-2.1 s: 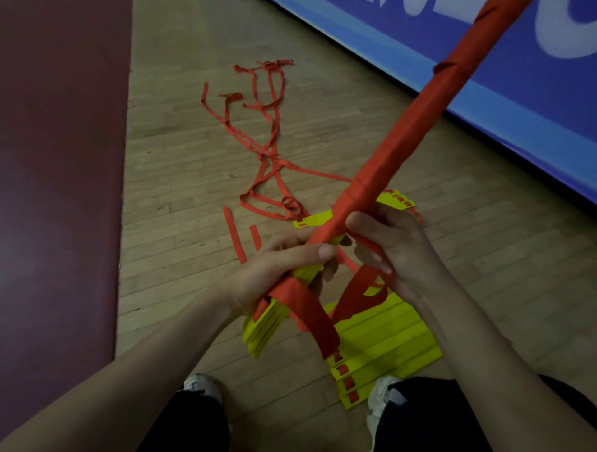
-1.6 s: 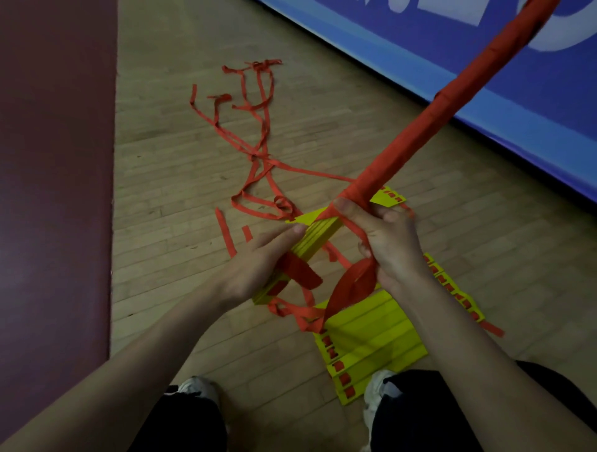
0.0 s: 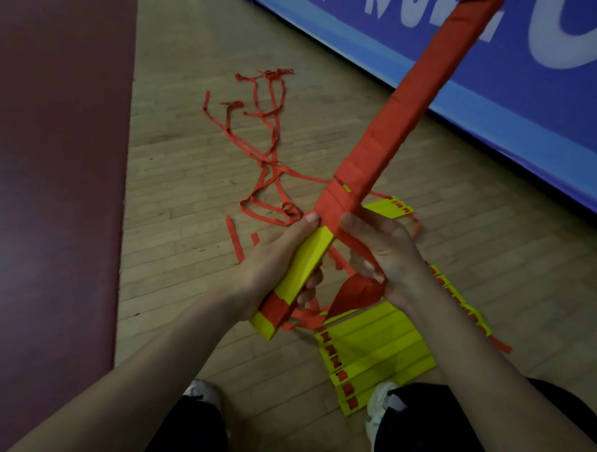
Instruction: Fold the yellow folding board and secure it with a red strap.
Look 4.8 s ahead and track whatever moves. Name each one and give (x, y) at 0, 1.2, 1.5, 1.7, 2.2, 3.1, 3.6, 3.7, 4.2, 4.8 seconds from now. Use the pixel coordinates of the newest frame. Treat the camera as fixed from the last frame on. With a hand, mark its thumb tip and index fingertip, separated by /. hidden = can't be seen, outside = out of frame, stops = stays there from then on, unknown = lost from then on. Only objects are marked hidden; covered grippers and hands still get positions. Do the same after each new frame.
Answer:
yellow slat bundle with red strap: (373, 154) (384, 160) (375, 175) (392, 170) (374, 158) (385, 162) (421, 159) (413, 159) (366, 162) (393, 162)
right hand: (343, 220)/(337, 219) (345, 219)/(335, 223) (343, 200)/(351, 224) (342, 200)/(347, 222) (326, 221)/(330, 232) (336, 226)/(341, 232) (335, 211)/(347, 230) (338, 210)/(345, 222) (341, 216)/(346, 211) (340, 220)/(339, 233)

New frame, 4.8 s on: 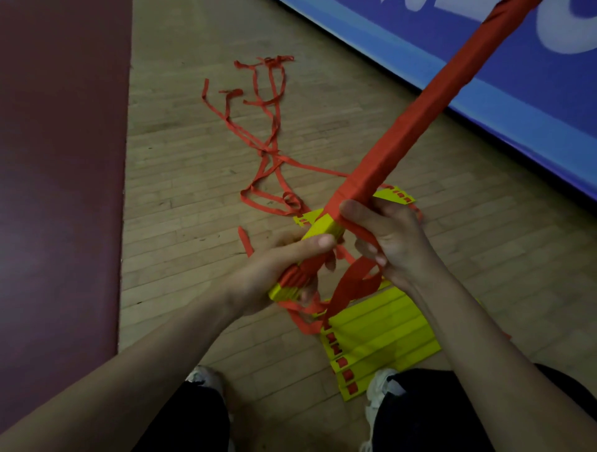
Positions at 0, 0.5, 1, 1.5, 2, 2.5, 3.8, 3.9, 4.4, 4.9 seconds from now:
yellow slat bundle with red strap: (396, 144) (399, 146) (359, 124) (346, 119) (342, 113) (368, 139) (367, 130) (368, 127) (365, 154) (366, 157)
left hand: (341, 242)/(338, 253) (342, 244)/(328, 255) (316, 209)/(316, 241) (315, 203)/(320, 234) (305, 206)/(304, 231) (303, 214)/(347, 260) (302, 209)/(317, 251) (301, 205)/(321, 252) (307, 218)/(323, 263) (294, 236)/(291, 225)
right hand: (341, 204)/(341, 218) (330, 201)/(337, 220) (334, 200)/(330, 182) (338, 204)/(331, 216) (326, 222)/(334, 227) (318, 235)/(319, 225) (333, 198)/(327, 191) (338, 197)/(327, 195) (322, 206)/(330, 233) (313, 235)/(325, 247)

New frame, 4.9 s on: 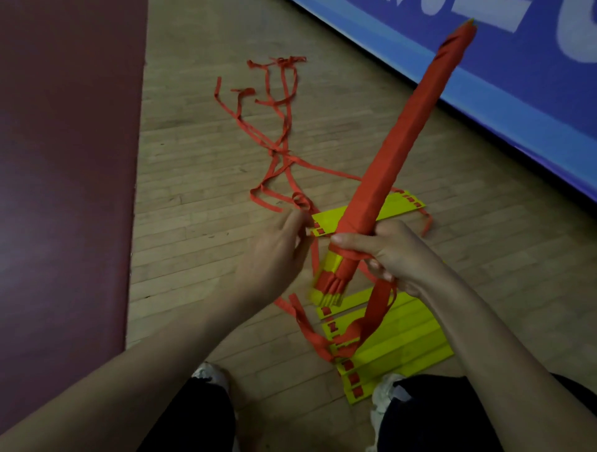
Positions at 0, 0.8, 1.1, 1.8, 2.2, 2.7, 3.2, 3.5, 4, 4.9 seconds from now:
yellow slat bundle with red strap: (390, 160) (273, 239) (251, 246) (245, 264) (241, 275) (218, 280) (219, 301) (235, 309) (236, 288) (222, 297)
left hand: (312, 237)/(309, 226) (290, 253)/(300, 227) (281, 258)/(291, 240) (319, 233)/(297, 257) (323, 244)/(307, 255) (322, 239)/(299, 234) (330, 268)/(313, 236) (322, 233)/(318, 276) (319, 220)/(311, 260) (334, 245)/(315, 244)
right hand: (332, 236)/(343, 248) (344, 219)/(331, 225) (349, 233)/(355, 227) (326, 249)/(327, 242) (323, 251)/(321, 239) (328, 229)/(331, 242) (341, 224)/(347, 246) (332, 226)/(345, 252) (330, 253)/(328, 249) (343, 222)/(363, 248)

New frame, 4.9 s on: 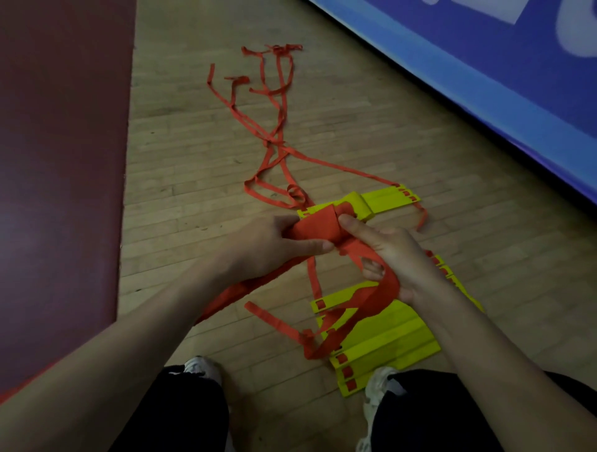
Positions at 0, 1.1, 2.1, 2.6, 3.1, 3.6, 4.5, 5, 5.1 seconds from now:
yellow slat bundle with red strap: (215, 294) (243, 281) (244, 270) (243, 268) (260, 285) (272, 272) (284, 255) (282, 257) (288, 259)
left hand: (332, 240)/(311, 238) (309, 231)/(299, 256) (310, 227)/(293, 240) (322, 236)/(286, 238) (333, 256)/(314, 233) (329, 219)/(317, 232) (343, 202)/(330, 189) (306, 156)/(312, 167) (303, 151)/(304, 170)
right hand: (342, 216)/(362, 243) (349, 225)/(350, 231) (340, 222)/(349, 238) (329, 220)/(348, 244) (335, 211)/(353, 253) (357, 194)/(365, 221) (360, 163)/(347, 171) (317, 151)/(317, 168) (306, 158)/(308, 173)

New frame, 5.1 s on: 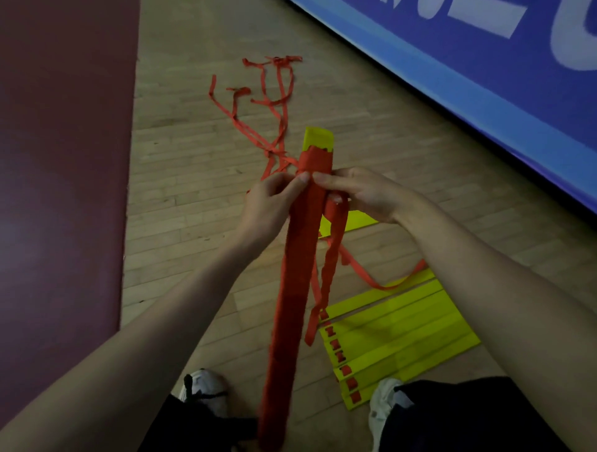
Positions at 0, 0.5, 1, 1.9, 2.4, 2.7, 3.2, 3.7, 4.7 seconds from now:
yellow slat bundle with red strap: (295, 275) (314, 272) (372, 234) (385, 245) (387, 246) (392, 233) (383, 250) (382, 250) (375, 232)
left hand: (309, 170)/(309, 187) (264, 187)/(269, 193) (260, 180)/(262, 185) (307, 209)/(305, 217) (309, 214)/(315, 222) (310, 224)/(319, 233) (309, 219)/(315, 228) (310, 210)/(315, 219) (310, 215)/(319, 224)
right hand: (312, 176)/(314, 191) (296, 256)/(311, 225) (336, 235)/(335, 221) (363, 236)/(357, 236) (357, 250)/(360, 230) (361, 231)/(362, 222) (368, 227)/(353, 255) (350, 241)/(340, 242) (355, 238)/(353, 228)

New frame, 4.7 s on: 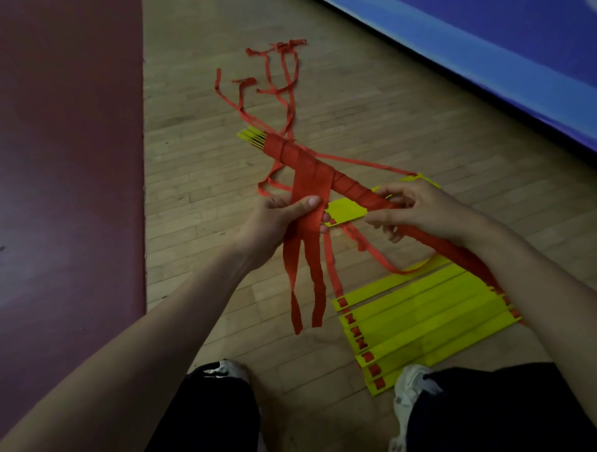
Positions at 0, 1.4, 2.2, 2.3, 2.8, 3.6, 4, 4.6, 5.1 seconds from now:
yellow slat bundle with red strap: (387, 212) (380, 212) (366, 212) (362, 212) (365, 232) (376, 201) (371, 209) (368, 237) (379, 220)
left hand: (317, 200)/(327, 209) (295, 183)/(299, 191) (307, 196)/(314, 205) (310, 195)/(312, 197) (308, 192)/(310, 201) (323, 195)/(332, 205) (327, 187)/(323, 193) (319, 185)/(321, 196) (332, 204)/(337, 208)
right hand: (365, 220)/(363, 210) (337, 214)/(352, 176) (351, 216)/(345, 212) (348, 219)/(347, 218) (335, 258)/(343, 230) (358, 221)/(358, 182) (364, 231)/(355, 222) (340, 267)/(350, 238) (361, 233)/(361, 188)

